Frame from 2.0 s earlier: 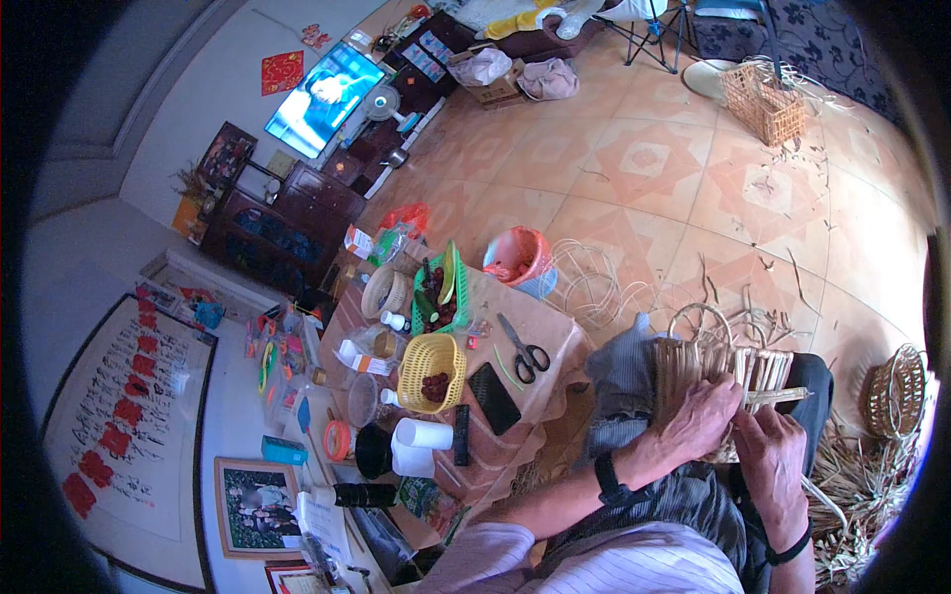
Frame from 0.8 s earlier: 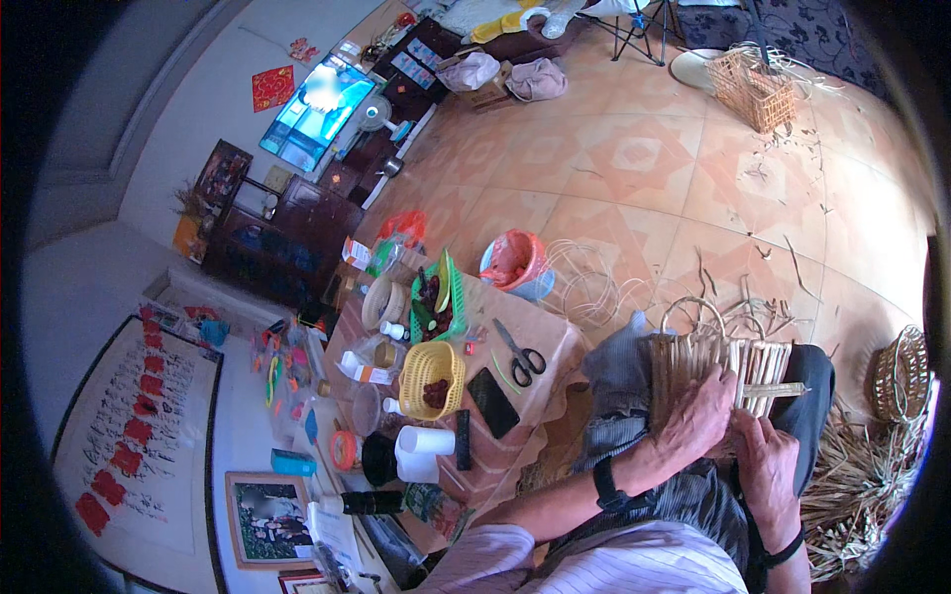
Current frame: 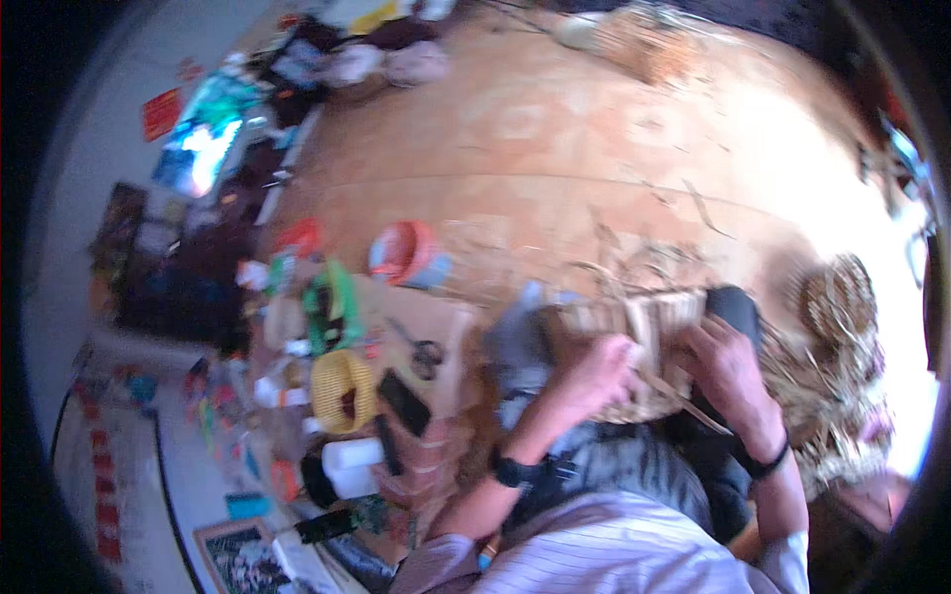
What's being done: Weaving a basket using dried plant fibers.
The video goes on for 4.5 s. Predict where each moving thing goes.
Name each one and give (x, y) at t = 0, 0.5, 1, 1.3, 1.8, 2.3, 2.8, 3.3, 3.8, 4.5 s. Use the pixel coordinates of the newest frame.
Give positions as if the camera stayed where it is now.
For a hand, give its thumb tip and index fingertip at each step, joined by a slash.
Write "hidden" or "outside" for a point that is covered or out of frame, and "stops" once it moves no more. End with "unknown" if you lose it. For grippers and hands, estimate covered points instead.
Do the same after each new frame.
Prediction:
long thin dried fiber strip: (681, 401) (687, 409) (693, 409) (688, 430) (685, 447) (681, 442) (649, 423) (642, 407) (763, 382) (754, 403)
short wide dried fiber strip: (687, 352) (683, 361) (683, 365) (678, 381) (672, 400) (670, 395) (663, 402) (685, 404) (668, 406) hidden
left hand: (637, 348)/(636, 366) (632, 358)/(627, 365) (638, 355)/(634, 356) (633, 372)/(633, 369) (629, 389)/(631, 384) (634, 388)/(626, 376) (644, 388)/(639, 375) (643, 380)/(637, 370) stops
right hand: (684, 361)/(693, 350) (719, 374)/(737, 362) (711, 383)/(728, 374) (706, 398)/(720, 388) (699, 419)/(711, 410) (701, 410)/(714, 403) (667, 445)/(683, 419) (641, 433)/(648, 428) (661, 372)/(672, 372) (657, 383)/(649, 374)

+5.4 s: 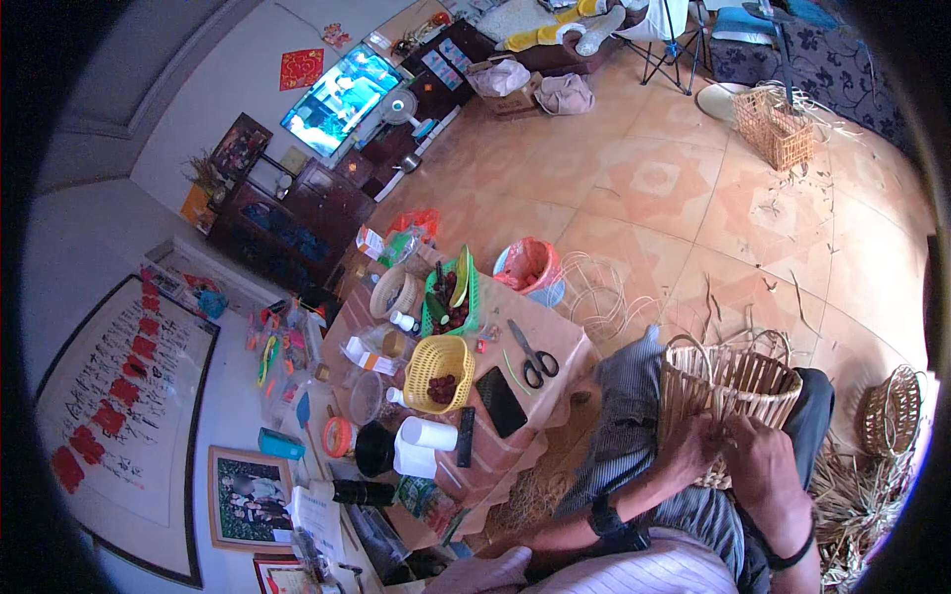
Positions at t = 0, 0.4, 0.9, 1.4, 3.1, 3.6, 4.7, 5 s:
long thin dried fiber strip: (794, 439) (787, 429) (782, 402) (772, 349) (801, 367) (796, 368) (747, 447) (729, 469)
short wide dried fiber strip: hidden (747, 482) (744, 483) (737, 480) (723, 456) (721, 456) hidden hidden
left hand: (718, 425)/(720, 432) (728, 438)/(713, 429) (723, 439)/(707, 436) (716, 428)/(712, 430) (706, 438)/(715, 429) (708, 427)/(703, 429) (706, 435)/(697, 439) (713, 430)/(704, 437)
right hand: (727, 449)/(729, 434) (790, 350)/(782, 347) (745, 424)/(723, 410) (774, 321)/(780, 342) (723, 469)/(734, 458) (726, 468)/(734, 453) (698, 501)/(699, 483) (690, 528)/(698, 525)

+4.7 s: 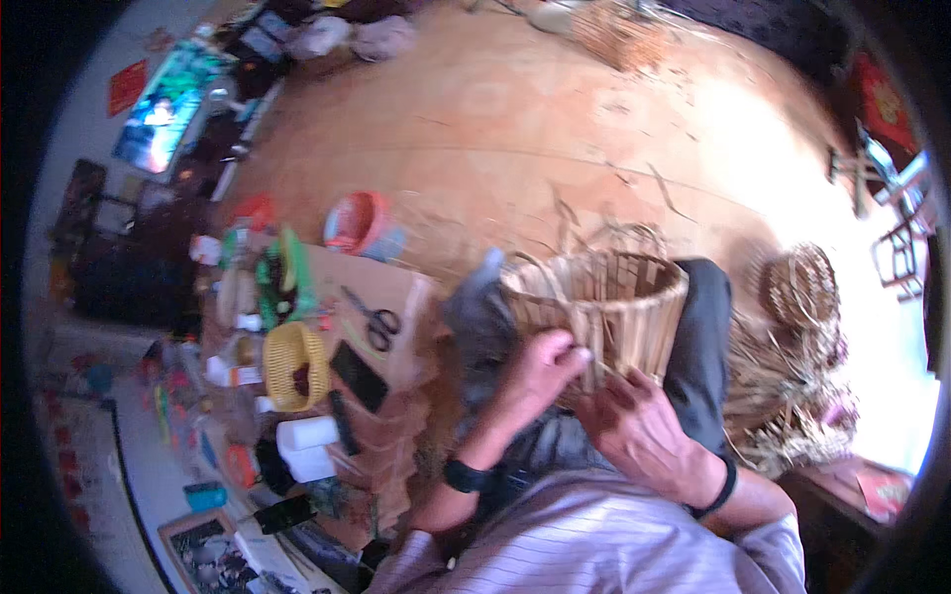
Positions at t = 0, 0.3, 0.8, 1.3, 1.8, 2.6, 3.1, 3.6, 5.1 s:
long thin dried fiber strip: (637, 362) (623, 391) (601, 436) (624, 430) (620, 430) (626, 427) (626, 426) (625, 421) (624, 416)
short wide dried fiber strip: hidden hidden (654, 389) hidden hidden (638, 377) (652, 351) (623, 357) hidden
left hand: (585, 355)/(577, 361) (591, 348)/(585, 357) (593, 349)/(593, 348) (591, 346)/(591, 334) (592, 344)/(594, 327) (596, 353)/(596, 326) (596, 356)/(598, 325) (598, 353)/(596, 332) (591, 357)/(586, 339)
right hand: (599, 431)/(593, 411) (601, 464)/(609, 459) (656, 487)/(665, 481) (610, 381)/(619, 364) (600, 362)/(618, 362) (665, 408)/(675, 394) (707, 325)/(700, 321) (628, 361)/(630, 353) (604, 379)/(615, 355)

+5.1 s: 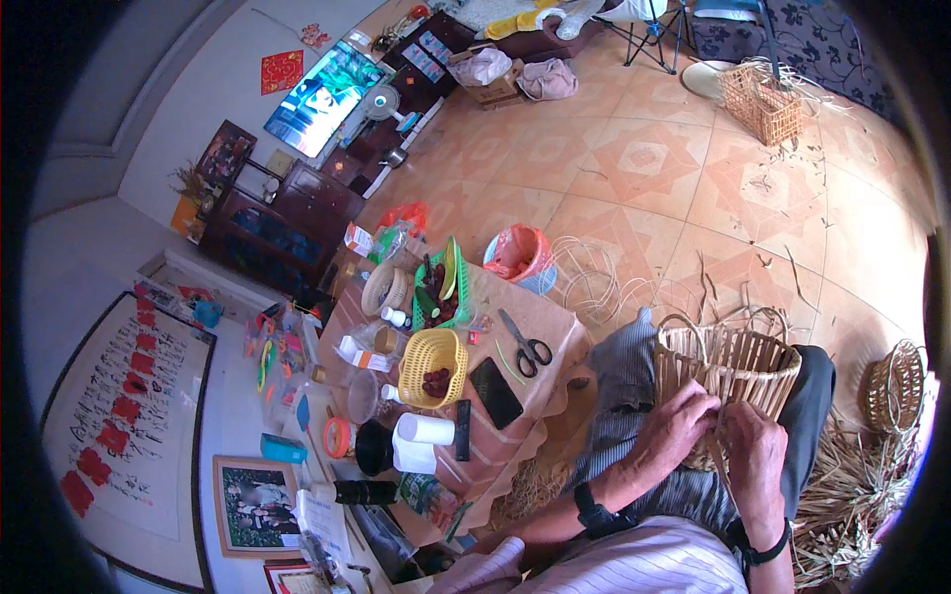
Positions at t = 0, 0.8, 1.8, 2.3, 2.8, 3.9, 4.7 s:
short wide dried fiber strip: hidden (705, 414) (719, 435) (768, 450) (763, 447) (750, 437) (769, 450)
left hand: (711, 421)/(713, 402) (692, 417)/(686, 405) (670, 419)/(681, 405) (711, 423)/(713, 403) (714, 418)/(714, 414) (694, 433)/(702, 415) (694, 429)/(702, 421)
right hand: (717, 442)/(732, 422) (727, 426)/(734, 416) (704, 445)/(714, 426) (750, 440)/(739, 450) (764, 439)/(753, 458) (775, 444)/(787, 438) (727, 442)/(738, 434)

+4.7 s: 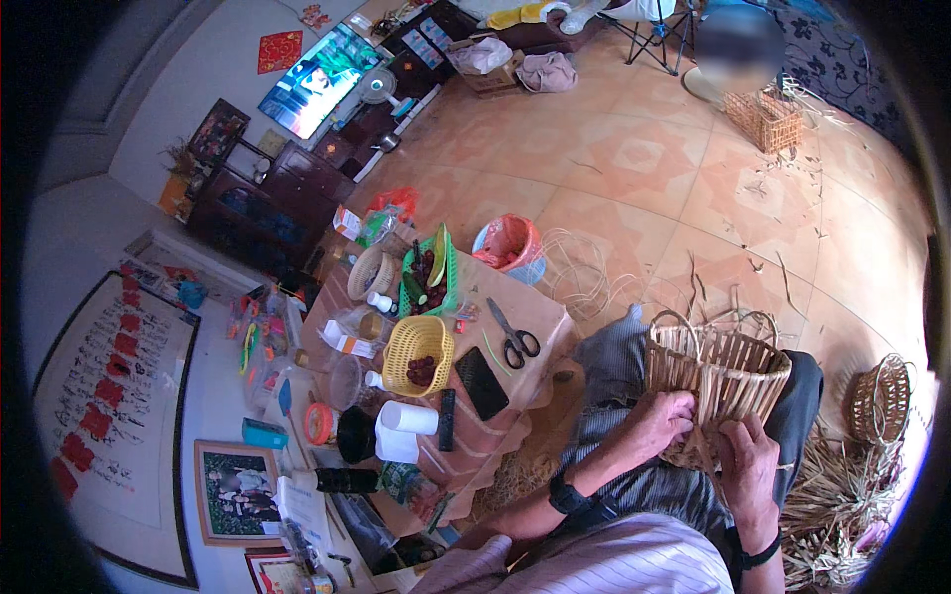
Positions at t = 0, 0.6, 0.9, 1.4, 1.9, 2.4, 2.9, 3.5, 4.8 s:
long thin dried fiber strip: (712, 475) (715, 469) (712, 470) (712, 470) (713, 475) (708, 454) (757, 448) (817, 435) (802, 442)
short wide dried fiber strip: (757, 452) (774, 463) (777, 462) hidden hidden hidden hidden hidden hidden
left hand: (682, 429)/(690, 421) (693, 413)/(697, 407) (692, 416)/(698, 407) (713, 417)/(714, 407) (706, 417)/(707, 404) (705, 414)/(695, 406) (703, 418)/(690, 414) (709, 418)/(708, 412) (704, 425)/(706, 404)
right hand: (715, 442)/(727, 435) (720, 439)/(727, 437) (716, 440)/(728, 436) (724, 442)/(732, 439) (725, 441)/(737, 435) (711, 452)/(725, 443) (706, 452)/(716, 447) (733, 412)/(738, 409) (729, 433)/(728, 415)

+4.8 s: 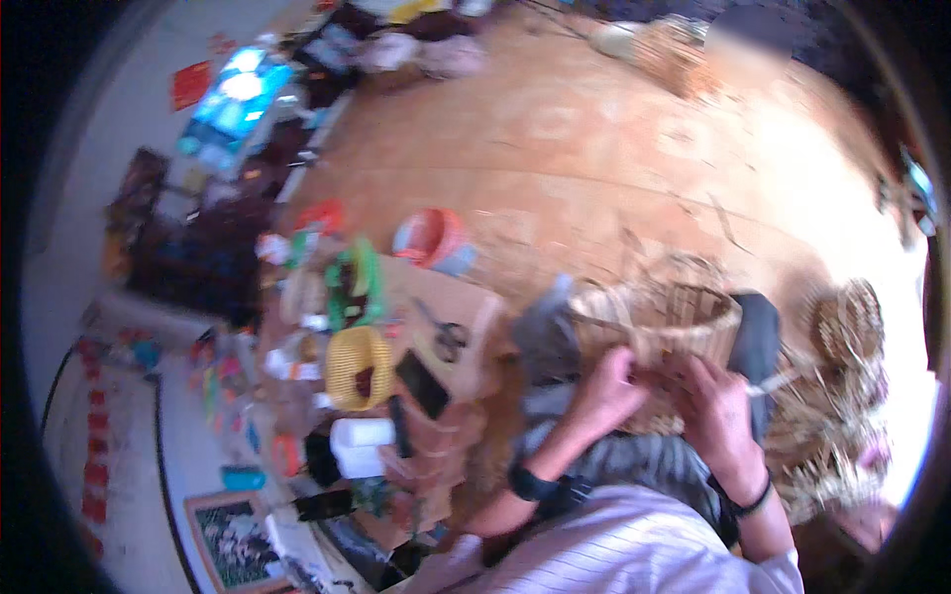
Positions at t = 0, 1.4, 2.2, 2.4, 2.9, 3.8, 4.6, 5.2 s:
long thin dried fiber strip: (765, 386) (770, 379) (764, 407) (764, 404) (770, 432) (765, 448) hidden hidden
right hand: (681, 390)/(675, 372) (673, 384)/(671, 369) (670, 393)/(669, 379) (669, 392)/(668, 378) (670, 402)/(670, 389) (671, 413)/(668, 387) (693, 332)/(680, 331) (697, 337)/(680, 329)

